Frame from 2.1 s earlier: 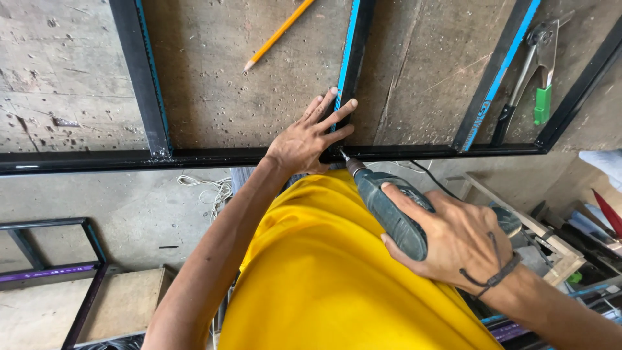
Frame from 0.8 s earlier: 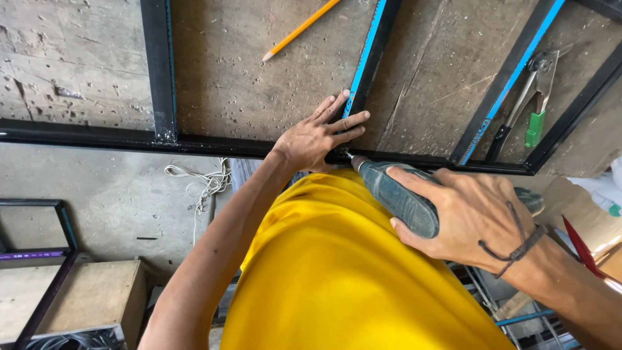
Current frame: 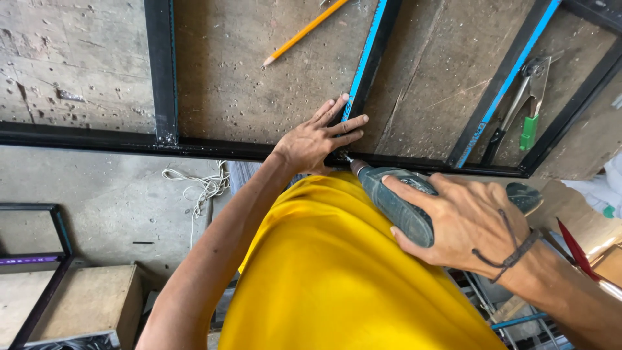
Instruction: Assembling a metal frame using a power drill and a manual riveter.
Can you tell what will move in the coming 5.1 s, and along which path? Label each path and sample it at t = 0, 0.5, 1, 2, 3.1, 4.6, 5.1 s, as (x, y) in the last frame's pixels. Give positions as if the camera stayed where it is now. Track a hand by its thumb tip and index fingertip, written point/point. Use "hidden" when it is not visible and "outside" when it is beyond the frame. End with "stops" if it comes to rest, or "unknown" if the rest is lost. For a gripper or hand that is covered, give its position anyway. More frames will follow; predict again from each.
teal power drill: (398, 201) (398, 204) (397, 205) (400, 211) (457, 111) stops
green-handled hand riveter: (521, 107) (521, 107) (521, 107) (521, 107) (521, 107) (417, 238) (464, 197)
left hand: (332, 172)/(364, 132) (333, 170)/(364, 133) (334, 171)/(363, 133) (335, 169)/(363, 132) (337, 168)/(374, 135) outside outside/(595, 198)
right hand: (398, 231)/(386, 177) (396, 234)/(384, 182) (395, 235)/(383, 184) (397, 250)/(391, 194) (422, 120)/(473, 111) (412, 233)/(405, 243) (491, 214)/(444, 187)

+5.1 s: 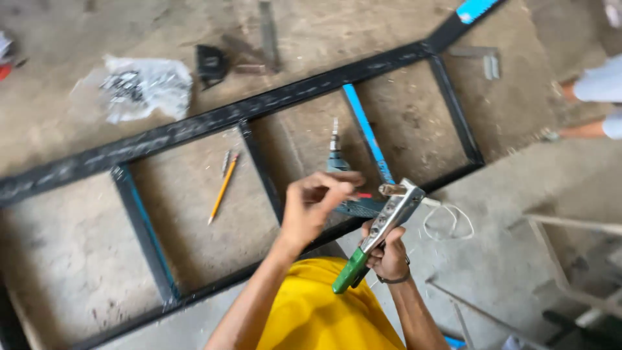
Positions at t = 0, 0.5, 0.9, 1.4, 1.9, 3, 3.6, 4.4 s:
green-handled hand riveter: (381, 231) (351, 225) (341, 227) (329, 216) (345, 215) (341, 250) (343, 240) (343, 239)
small metal rivet: hidden (320, 198) (311, 195) (288, 171) (295, 186) hidden hidden hidden
left hand: (354, 186)/(349, 194) (313, 189)/(316, 198) (312, 195)/(304, 194) (318, 223)/(270, 172) (309, 255)/(286, 195) (297, 264)/(299, 223) stops
right hand: (405, 231)/(362, 234) (370, 224)/(331, 238) (334, 242)/(331, 250) (310, 248)/(325, 264) (331, 230)/(331, 232) (335, 259)/(352, 256) (341, 256)/(349, 246) (341, 254)/(347, 242)

